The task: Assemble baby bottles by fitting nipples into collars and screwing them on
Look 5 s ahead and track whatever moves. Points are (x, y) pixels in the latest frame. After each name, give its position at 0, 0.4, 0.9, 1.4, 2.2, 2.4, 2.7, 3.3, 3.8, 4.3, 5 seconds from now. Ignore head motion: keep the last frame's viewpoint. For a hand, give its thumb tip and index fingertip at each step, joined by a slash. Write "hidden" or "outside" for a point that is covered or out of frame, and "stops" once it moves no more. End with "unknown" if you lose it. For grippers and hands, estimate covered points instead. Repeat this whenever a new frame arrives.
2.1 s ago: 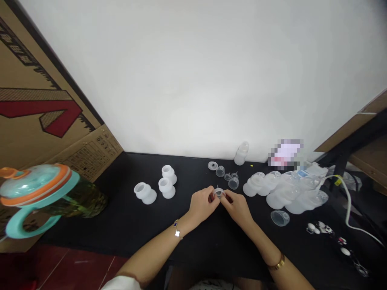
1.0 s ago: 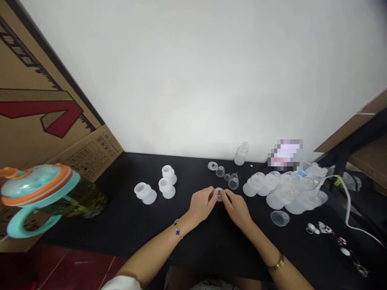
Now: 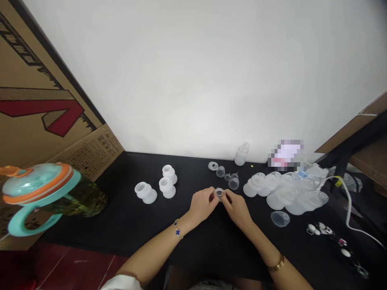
clear nipple with white collar: (219, 193) (219, 192) (219, 194) (219, 194) (219, 186) (219, 186) (221, 186) (221, 187) (227, 182) stops
frosted baby bottle: (170, 175) (170, 175) (170, 175) (170, 175) (170, 175) (170, 175) (170, 175) (170, 175) (170, 175) (173, 172) (177, 167)
left hand: (216, 193)/(213, 200) (218, 194)/(214, 199) (217, 193)/(212, 201) (216, 193)/(213, 201) (218, 191)/(218, 186) (217, 191)/(218, 180) (219, 191)/(221, 181) (219, 192)/(219, 181) (214, 188)/(214, 176) (180, 167)/(172, 157) (180, 169)/(179, 168)
right hand: (221, 193)/(225, 203) (220, 194)/(223, 201) (220, 193)/(227, 204) (222, 193)/(226, 202) (220, 193)/(217, 188) (221, 190)/(216, 184) (226, 188)/(221, 180) (227, 190)/(223, 180) (231, 183)/(228, 185) (232, 182)/(228, 186) (230, 184)/(226, 183)

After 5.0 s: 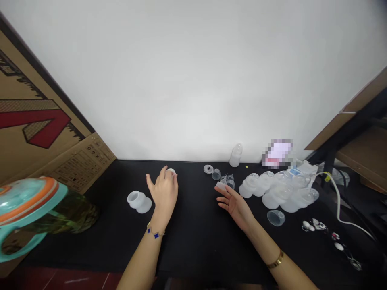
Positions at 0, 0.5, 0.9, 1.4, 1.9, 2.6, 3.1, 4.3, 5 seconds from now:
frosted baby bottle: (171, 173) (202, 187) (207, 193) (208, 195) (206, 195) (207, 195) (209, 197) (214, 202) (213, 202)
left hand: (174, 175)/(174, 174) (200, 184)/(201, 183) (204, 186)/(204, 185) (213, 192)/(205, 174) (214, 193)/(207, 182) (206, 183)/(212, 187) (208, 186)/(212, 188) (217, 192)/(219, 195) (215, 191)/(218, 194)

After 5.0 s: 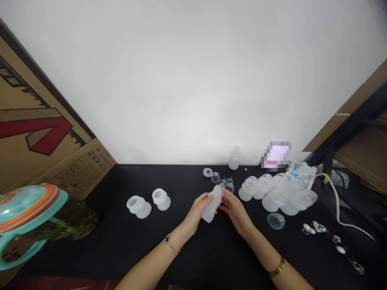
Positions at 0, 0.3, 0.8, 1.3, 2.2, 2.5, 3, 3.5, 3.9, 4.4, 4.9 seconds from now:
left hand: (214, 195)/(217, 198) (214, 195)/(217, 197) (214, 196)/(217, 197) (218, 199)/(214, 187) (214, 196)/(215, 189) (211, 193)/(215, 191) (212, 194)/(217, 194) (210, 192)/(216, 196) (209, 192)/(217, 196) (211, 193)/(216, 192) (212, 194)/(216, 190)

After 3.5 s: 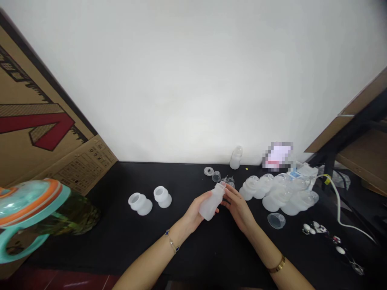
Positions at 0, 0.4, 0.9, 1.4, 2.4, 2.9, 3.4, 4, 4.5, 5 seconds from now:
left hand: (211, 191)/(217, 195) (210, 191)/(218, 195) (212, 192)/(217, 191) (213, 192)/(217, 189) (212, 191)/(216, 188) stops

